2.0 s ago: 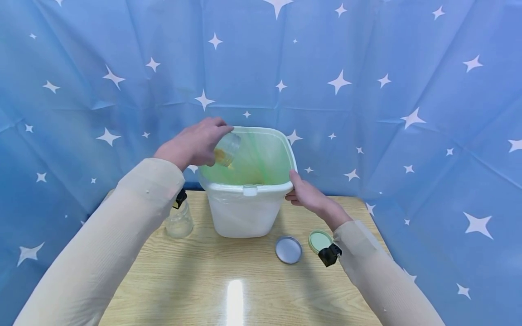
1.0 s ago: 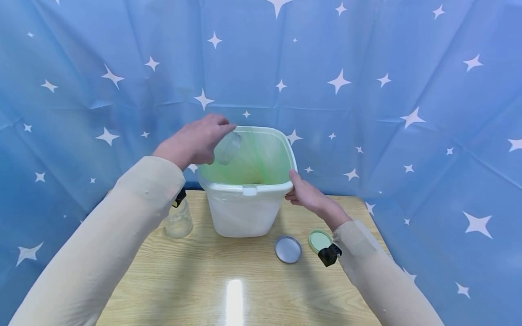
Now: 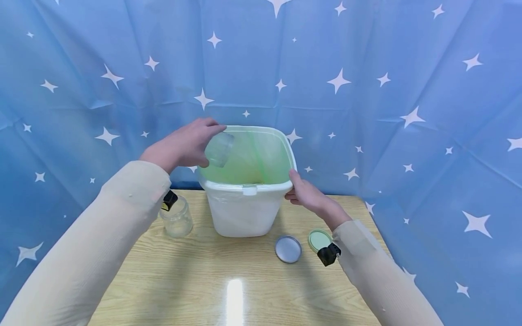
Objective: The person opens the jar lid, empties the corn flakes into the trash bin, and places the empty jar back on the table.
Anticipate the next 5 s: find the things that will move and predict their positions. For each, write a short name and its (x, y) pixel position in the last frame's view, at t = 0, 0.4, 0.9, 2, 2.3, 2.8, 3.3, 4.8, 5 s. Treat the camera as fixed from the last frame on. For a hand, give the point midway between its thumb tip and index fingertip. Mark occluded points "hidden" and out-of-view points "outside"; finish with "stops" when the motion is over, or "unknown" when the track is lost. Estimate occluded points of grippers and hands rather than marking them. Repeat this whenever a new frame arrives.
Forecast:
small clear jar: (218, 149) (211, 142) (195, 136) (156, 162) (151, 179) (161, 208) (173, 228) (191, 248) (188, 248)
left hand: (221, 143) (217, 138) (203, 136) (162, 163) (159, 179) (171, 208) (184, 227) (197, 247) (195, 248)

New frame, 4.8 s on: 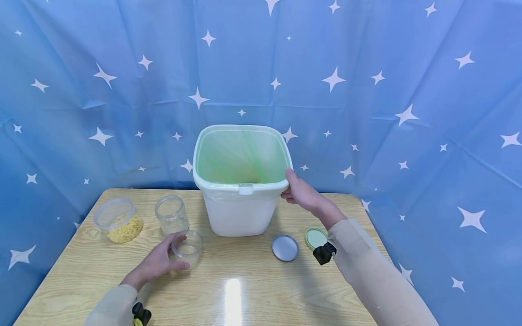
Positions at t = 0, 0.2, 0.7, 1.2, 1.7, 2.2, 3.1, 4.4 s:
left hand: (194, 247) (192, 248) (189, 252) (182, 252) (157, 251) (134, 248) (128, 232) (124, 227)

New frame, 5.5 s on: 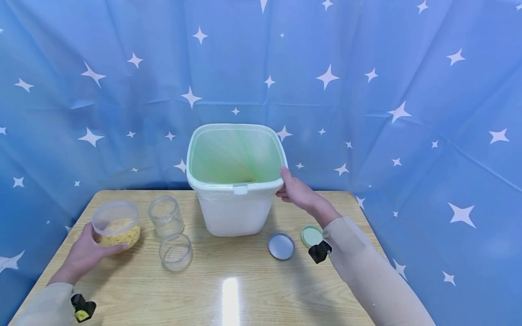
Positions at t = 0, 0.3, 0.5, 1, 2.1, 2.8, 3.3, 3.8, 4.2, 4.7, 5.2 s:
wide clear plastic jar of corn flakes: (118, 229) (117, 228) (116, 226) (130, 222) (183, 241) (213, 252) (221, 253) (221, 254) (224, 255) stops
translucent plastic screw lid: (114, 217) (114, 215) (113, 214) (129, 208) (190, 230) (220, 242) (230, 243) (232, 240) (236, 239) (236, 243) (236, 249)
left hand: (117, 232) (117, 229) (118, 227) (133, 221) (187, 241) (215, 252) (226, 254) (229, 253) (232, 254) (234, 258) (232, 259)
right hand: (283, 177) (283, 177) (283, 177) (283, 177) (289, 173) (278, 216) (250, 227) (238, 240) (240, 240) (241, 243) (241, 250)

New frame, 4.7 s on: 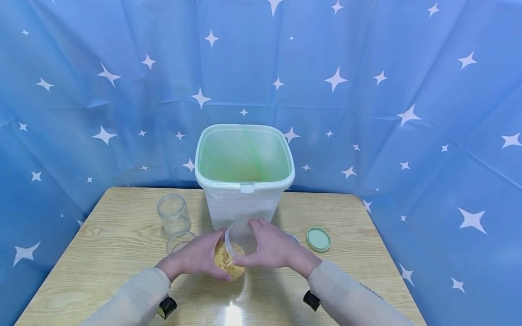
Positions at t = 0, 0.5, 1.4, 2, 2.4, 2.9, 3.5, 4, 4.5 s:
right hand: (248, 242) (247, 249) (247, 237) (248, 245) (250, 231) (250, 241) (254, 227) (246, 243) (245, 247)

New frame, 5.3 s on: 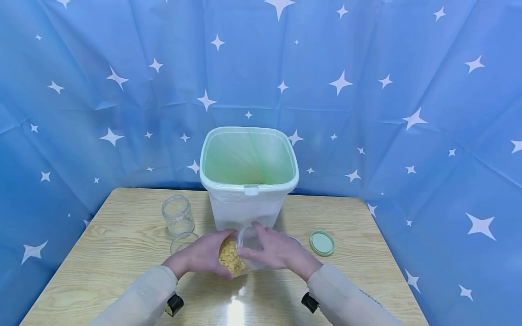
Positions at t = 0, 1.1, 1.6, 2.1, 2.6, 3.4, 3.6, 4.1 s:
translucent plastic screw lid: (253, 246) (252, 245) (255, 244) (260, 242) (270, 242) (300, 249) (308, 256) (313, 265)
right hand: (253, 235) (251, 245) (253, 244) (258, 242) (269, 239) (303, 247) (311, 253) (320, 260)

